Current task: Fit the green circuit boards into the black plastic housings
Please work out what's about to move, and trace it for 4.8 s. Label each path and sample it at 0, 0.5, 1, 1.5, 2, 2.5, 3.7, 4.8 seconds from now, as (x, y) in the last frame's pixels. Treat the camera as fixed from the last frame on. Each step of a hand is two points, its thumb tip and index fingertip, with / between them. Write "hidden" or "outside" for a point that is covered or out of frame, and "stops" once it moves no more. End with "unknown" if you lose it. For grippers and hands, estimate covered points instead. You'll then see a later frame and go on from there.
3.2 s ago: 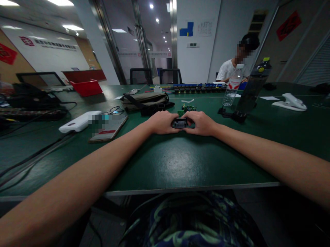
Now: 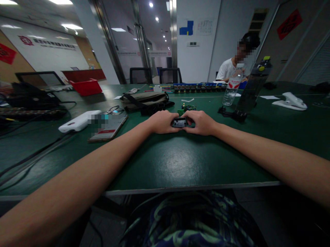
left hand: (181, 129)/(175, 123) (181, 130)/(175, 123) (181, 129)/(175, 122) (180, 129)/(175, 123) (181, 128)/(178, 119) stops

